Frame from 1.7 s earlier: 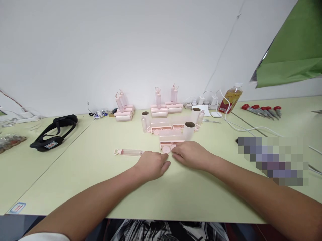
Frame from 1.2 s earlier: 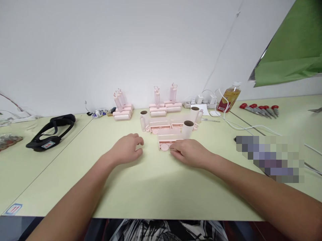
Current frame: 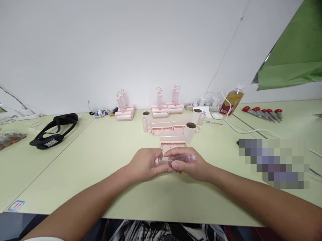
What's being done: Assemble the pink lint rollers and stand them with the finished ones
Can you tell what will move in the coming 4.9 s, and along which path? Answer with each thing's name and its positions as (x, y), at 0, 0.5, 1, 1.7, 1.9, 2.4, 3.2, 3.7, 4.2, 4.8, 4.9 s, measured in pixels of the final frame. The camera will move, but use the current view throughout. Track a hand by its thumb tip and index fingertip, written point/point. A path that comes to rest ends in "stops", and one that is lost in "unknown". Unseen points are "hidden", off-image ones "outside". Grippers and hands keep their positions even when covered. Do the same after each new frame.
clear pink handle tube: (179, 159) (189, 156) (197, 136) (194, 140) stops
pink handle cap with loop: (158, 161) (150, 156) (150, 148) (153, 146) (155, 147) (174, 154) (199, 123) (202, 137) (200, 140) stops
white lint roll: (190, 132) (190, 132) (190, 132) (190, 132) (190, 132) (190, 132) (190, 132) (190, 132) (190, 132) (191, 130) (195, 122)
left hand: (173, 169)/(158, 165) (163, 166)/(151, 163) (155, 147)/(153, 147) (159, 152)/(154, 146) (159, 152)/(155, 147) (170, 163)/(168, 154) (162, 155)/(161, 158) (161, 154)/(160, 157) (160, 153)/(159, 156) stops
right hand: (171, 165)/(164, 160) (182, 162)/(174, 157) (196, 140)/(202, 142) (193, 140)/(195, 140) (195, 132)/(197, 130) (181, 153)/(180, 155) (199, 123)/(200, 126) (204, 138)/(208, 138) (202, 137)/(201, 134) (199, 126)/(196, 128) (205, 120)/(203, 120)

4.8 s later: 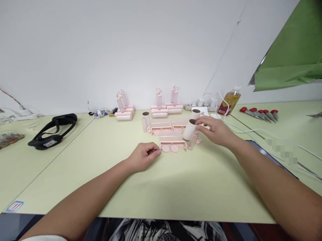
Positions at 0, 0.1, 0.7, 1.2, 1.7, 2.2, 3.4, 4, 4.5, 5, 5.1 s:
white lint roll: (190, 130) (194, 122) (161, 155) (154, 147) (157, 151) (158, 153) (160, 155) (161, 156) stops
pink round end cap: (174, 148) (174, 148) (175, 149) (175, 149) (174, 155) (175, 162) (170, 154) (170, 151) (171, 152) stops
left hand: (160, 152)/(158, 155) (160, 152)/(158, 155) (168, 168)/(169, 152) (162, 156)/(160, 146) (164, 161)/(164, 148) (165, 164)/(165, 151) (167, 164)/(168, 151) (168, 166)/(167, 153) (168, 170)/(169, 157) stops
right hand: (197, 126)/(195, 127) (204, 120)/(202, 120) (174, 156)/(168, 153) (178, 158)/(179, 159) (176, 160)/(177, 162) (180, 167)/(177, 165) (173, 162)/(180, 167) (173, 159)/(179, 161) (172, 158)/(172, 158) (173, 159)/(169, 154) (173, 160)/(169, 155)

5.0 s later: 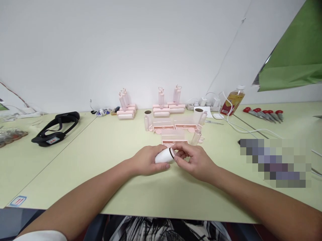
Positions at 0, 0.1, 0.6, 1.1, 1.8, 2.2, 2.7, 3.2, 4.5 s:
white lint roll: (164, 156) (164, 156) (164, 155) (161, 149) (161, 150) (161, 150) (156, 149) (151, 145) (158, 141)
pink round end cap: (172, 152) (172, 153) (171, 151) (168, 144) (168, 144) (167, 144) (157, 138) (148, 132) (146, 135)
pink round end cap: (168, 148) (168, 148) (168, 148) (168, 148) (168, 148) (168, 148) (168, 148) (170, 151) (173, 152)
left hand: (169, 167)/(171, 154) (169, 168)/(172, 155) (170, 166)/(172, 151) (167, 159)/(165, 136) (166, 158)/(166, 140) (166, 158)/(166, 140) (163, 150)/(160, 136) (154, 136)/(147, 132) (158, 139)/(152, 129)
right hand: (176, 158)/(172, 153) (176, 158)/(171, 154) (175, 159)/(170, 145) (177, 158)/(171, 146) (178, 156)/(175, 141) (188, 152)/(197, 132) (177, 156)/(174, 142) (173, 163)/(168, 154) (172, 157)/(179, 157)

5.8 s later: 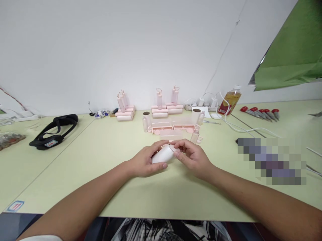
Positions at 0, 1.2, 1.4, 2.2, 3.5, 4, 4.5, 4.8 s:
white lint roll: (163, 155) (162, 154) (162, 154) (150, 144) (154, 152) (155, 153) (157, 154) (157, 158)
pink round end cap: (172, 148) (171, 146) (170, 146) (153, 131) hidden hidden (166, 151) (166, 156)
pink roller housing: (174, 143) (174, 143) (174, 143) (174, 144) (159, 165) (160, 165) (159, 163) (161, 166)
left hand: (166, 166)/(169, 142) (165, 166)/(169, 142) (165, 165)/(167, 141) (156, 142)/(152, 129) (161, 149)/(159, 138) (162, 150)/(162, 141) (159, 161)/(169, 146) (161, 166)/(171, 152)
right hand: (175, 152)/(174, 150) (177, 151)/(175, 143) (184, 149)/(185, 138) (170, 162)/(163, 146) (167, 156)/(164, 149) (167, 152)/(165, 152) (166, 155)/(166, 153) (166, 156)/(166, 158)

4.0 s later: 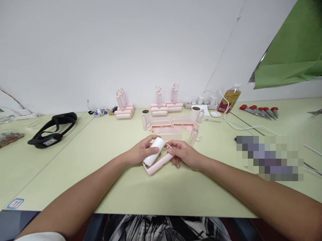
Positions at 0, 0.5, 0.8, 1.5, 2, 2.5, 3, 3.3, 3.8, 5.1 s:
white lint roll: (154, 151) (156, 152) (156, 156) (159, 157) stops
pink round end cap: hidden (166, 149) (165, 154) stops
pink roller housing: (159, 163) (158, 161) (160, 164) (162, 165) (163, 165) (163, 165) (165, 160) stops
left hand: (161, 148)/(161, 139) (158, 159)/(168, 144) (160, 164)/(170, 150) (169, 168)/(166, 155) (168, 168)/(167, 154) (169, 168)/(167, 155) (167, 164)/(163, 151) stops
right hand: (166, 150)/(164, 150) (165, 153)/(165, 151) (165, 154)/(165, 156) (164, 158)/(167, 156) (165, 158)/(172, 153) (165, 160)/(175, 155) (163, 164)/(168, 152) (163, 161)/(166, 155) (162, 160)/(171, 160) (166, 160)/(172, 163)

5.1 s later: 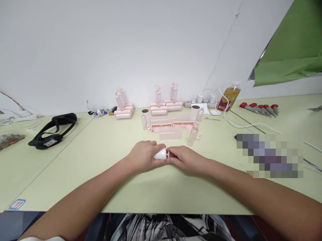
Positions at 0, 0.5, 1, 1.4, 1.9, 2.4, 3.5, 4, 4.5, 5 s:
clear pink handle tube: (192, 137) (192, 137) (192, 137) (192, 137) (192, 137) (190, 135) (144, 141) (149, 147) (150, 149) (152, 152)
pink handle cap with loop: (198, 137) (198, 137) (198, 137) (198, 137) (198, 137) hidden (198, 133) (174, 151) (173, 153) (174, 157)
white lint roll: (159, 155) (159, 155) (152, 142) (144, 143) (147, 146) (152, 148) (152, 147) hidden hidden hidden
pink round end cap: (166, 154) (166, 155) (158, 138) hidden hidden hidden hidden hidden hidden hidden
pink roller housing: (167, 158) (166, 159) (157, 143) (150, 143) (153, 150) (151, 159) (151, 159) hidden hidden hidden
left hand: (170, 163)/(164, 151) (168, 163)/(164, 152) (162, 144)/(159, 139) (148, 128)/(150, 134) (157, 139)/(154, 138) (155, 148)/(154, 147) (152, 139)/(158, 140) (159, 148)/(164, 147) (155, 143)/(166, 148) (157, 149)/(164, 152)
right hand: (166, 159)/(172, 162) (167, 159)/(173, 162) (167, 158)/(166, 157) (171, 153)/(169, 154) (200, 121)/(200, 115) (187, 138)/(193, 139) (197, 134)/(201, 138) (174, 154)/(177, 155) (174, 157)/(180, 161) (173, 162)/(179, 165)

